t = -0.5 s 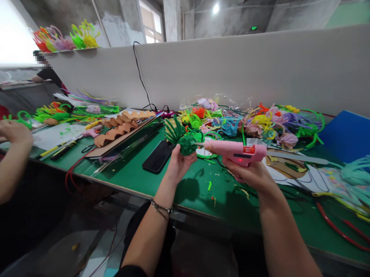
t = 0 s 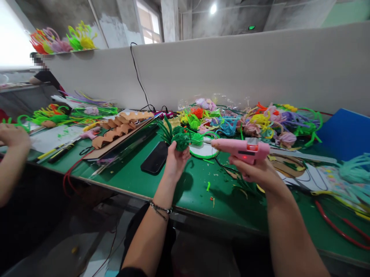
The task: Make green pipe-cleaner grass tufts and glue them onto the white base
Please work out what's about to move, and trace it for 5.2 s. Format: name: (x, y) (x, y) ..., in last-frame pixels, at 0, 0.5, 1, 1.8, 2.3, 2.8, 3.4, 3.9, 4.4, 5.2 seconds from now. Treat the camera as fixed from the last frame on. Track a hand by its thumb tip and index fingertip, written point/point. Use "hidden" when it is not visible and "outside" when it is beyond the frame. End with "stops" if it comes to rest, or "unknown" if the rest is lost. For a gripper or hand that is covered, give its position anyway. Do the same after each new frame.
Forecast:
pink hot glue gun: (244, 149) (247, 153) (248, 158) (250, 148) stops
dark green pipe-cleaner ball with fronds and loop: (180, 139) (181, 140) (183, 141) (195, 143) (186, 142) (186, 142) (187, 142) (190, 143) (195, 147) (199, 147)
dark green pipe-cleaner tuft: (246, 185) (246, 185) (246, 185) (234, 180) (208, 167) (205, 166) (229, 140) (230, 144) (232, 141) (226, 140)
left hand: (177, 136)/(186, 146) (184, 143)/(184, 145) (187, 144)/(187, 145) (195, 149)/(200, 151) (186, 143)/(191, 147) (185, 143)/(191, 146) (185, 143)/(192, 146) (189, 145)/(195, 147) (198, 152)/(201, 152) (205, 155)/(204, 148)
right hand: (228, 160)/(231, 159) (240, 157)/(246, 165) (252, 179)/(255, 181) (239, 173)/(238, 175) (213, 170)/(212, 168) (211, 171)/(208, 172) (232, 147)/(237, 135) (229, 150)/(237, 146) (234, 145)/(234, 141) (228, 147)/(232, 144)

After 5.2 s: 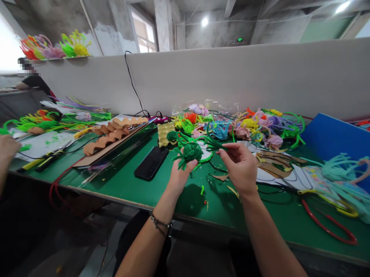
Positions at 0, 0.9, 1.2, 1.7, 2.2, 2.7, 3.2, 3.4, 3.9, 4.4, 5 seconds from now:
dark green pipe-cleaner ball with fronds and loop: (191, 152) (190, 151) (190, 152) (192, 155) (200, 158) (196, 158) (198, 157) (198, 157) (197, 159) (201, 161) (200, 160)
dark green pipe-cleaner tuft: (215, 145) (223, 154) (223, 155) (216, 154) (227, 154) (216, 158) (218, 161) (220, 161) (214, 162) (217, 163) (221, 162)
left hand: (197, 159)/(196, 152) (194, 159)/(192, 149) (195, 160)/(194, 152) (203, 166)/(195, 148) (207, 170)/(200, 147) (202, 169)/(196, 147) (202, 168)/(196, 146) (203, 168)/(198, 147) (201, 168)/(197, 145) (205, 169)/(202, 146) (207, 173)/(202, 145)
right hand: (219, 151)/(222, 147) (224, 148)/(215, 146) (218, 156)/(212, 144) (209, 157)/(208, 148) (222, 154)/(218, 152) (212, 160)/(208, 155) (213, 161)/(208, 153) (215, 161)/(210, 154) (212, 159)/(207, 154) (219, 159)/(210, 158) (223, 160)/(223, 149)

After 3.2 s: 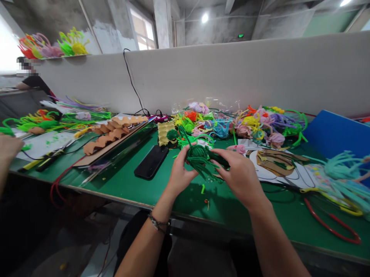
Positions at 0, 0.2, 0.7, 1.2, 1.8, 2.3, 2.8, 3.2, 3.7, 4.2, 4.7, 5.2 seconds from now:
dark green pipe-cleaner tuft: (219, 159) (220, 160) (215, 161) (217, 162) (222, 161) (219, 164) (219, 166) (217, 163) (212, 145) (216, 145) (213, 143) (208, 143)
left hand: (202, 167)/(196, 145) (204, 167)/(198, 146) (201, 167)/(197, 144) (205, 167)/(202, 145) (208, 172)/(202, 143) (211, 168)/(205, 145) (201, 168)/(202, 176) (203, 165)/(198, 177) (196, 163)/(198, 180) (200, 162)/(199, 180) (196, 163)/(196, 179) (196, 160)/(191, 166)
right hand: (213, 160)/(208, 152) (216, 159)/(210, 153) (213, 157)/(207, 153) (219, 158)/(210, 157) (224, 159)/(224, 147) (217, 172)/(212, 155) (226, 166)/(210, 155) (219, 163)/(209, 154) (215, 163)/(211, 158) (218, 164)/(214, 160) (215, 165)/(209, 157) (209, 165)/(204, 158)

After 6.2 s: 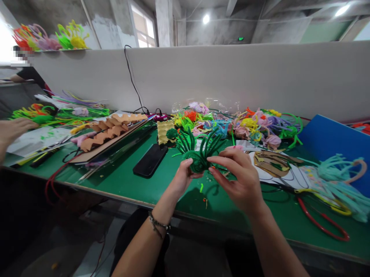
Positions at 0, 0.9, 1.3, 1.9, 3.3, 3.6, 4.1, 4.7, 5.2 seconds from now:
dark green pipe-cleaner ball with fronds and loop: (194, 161) (194, 164) (190, 163) (195, 164) (204, 160) (208, 162) (208, 163) (196, 159) (190, 147)
dark green pipe-cleaner tuft: (210, 145) (209, 148) (203, 147) (203, 151) (228, 158) (233, 166) (233, 170) (220, 163) (178, 138)
left hand: (194, 157)/(198, 166) (194, 153)/(198, 170) (190, 152)/(191, 172) (189, 156)/(199, 167) (209, 173)/(200, 149) (215, 180)/(206, 151) (214, 178)/(204, 147) (206, 168)/(197, 147) (185, 147)/(194, 147)
right hand: (211, 167)/(207, 162) (206, 168)/(202, 161) (200, 166)/(195, 161) (201, 176)/(210, 141) (207, 171)/(216, 135) (212, 176)/(220, 134) (213, 177)/(221, 135) (212, 172)/(214, 138) (214, 167)/(221, 141)

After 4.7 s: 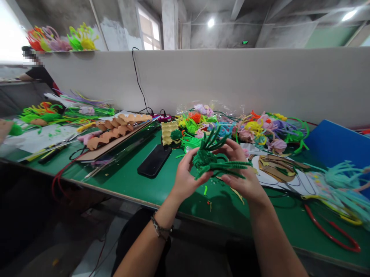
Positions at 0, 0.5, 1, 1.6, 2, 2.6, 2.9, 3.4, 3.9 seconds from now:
dark green pipe-cleaner ball with fronds and loop: (203, 161) (196, 149) (190, 148) (193, 156) (210, 166) stops
dark green pipe-cleaner tuft: (228, 165) (184, 139) (180, 140) (194, 143) (230, 178) (239, 174) (235, 172) (233, 172) (231, 172)
left hand: (213, 171)/(203, 149) (192, 148)/(200, 148) (185, 147)/(194, 147) (208, 163)/(195, 151) (215, 177)/(211, 155) (221, 181)/(214, 156) (216, 180)/(211, 159) (219, 180)/(215, 161) (220, 181)/(216, 162)
right hand: (220, 175)/(222, 141) (220, 170)/(227, 144) (217, 162)/(213, 159) (212, 174)/(212, 145) (214, 183)/(226, 138) (219, 179)/(223, 137) (215, 177)/(222, 137) (215, 177)/(213, 144) (215, 179)/(211, 149)

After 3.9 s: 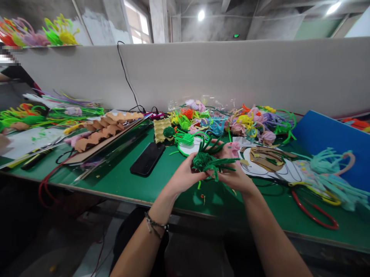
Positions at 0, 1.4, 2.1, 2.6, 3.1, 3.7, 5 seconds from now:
dark green pipe-cleaner ball with fronds and loop: (202, 162) (189, 155) (199, 172) (207, 170) (216, 182) (216, 178) (214, 177)
dark green pipe-cleaner tuft: (222, 165) (201, 148) (221, 181) (229, 181) (245, 203) (245, 197) (244, 195)
left hand: (212, 175)/(207, 156) (185, 155)/(188, 145) (192, 165)/(202, 167) (195, 171)/(195, 146) (219, 212)/(213, 155) (222, 201)/(213, 152) (221, 199)/(213, 155)
right hand: (206, 172)/(202, 144) (195, 168)/(202, 146) (218, 157)/(204, 154) (221, 150)/(213, 152) (236, 165)/(229, 167) (235, 165)/(216, 159) (243, 148)/(231, 153)

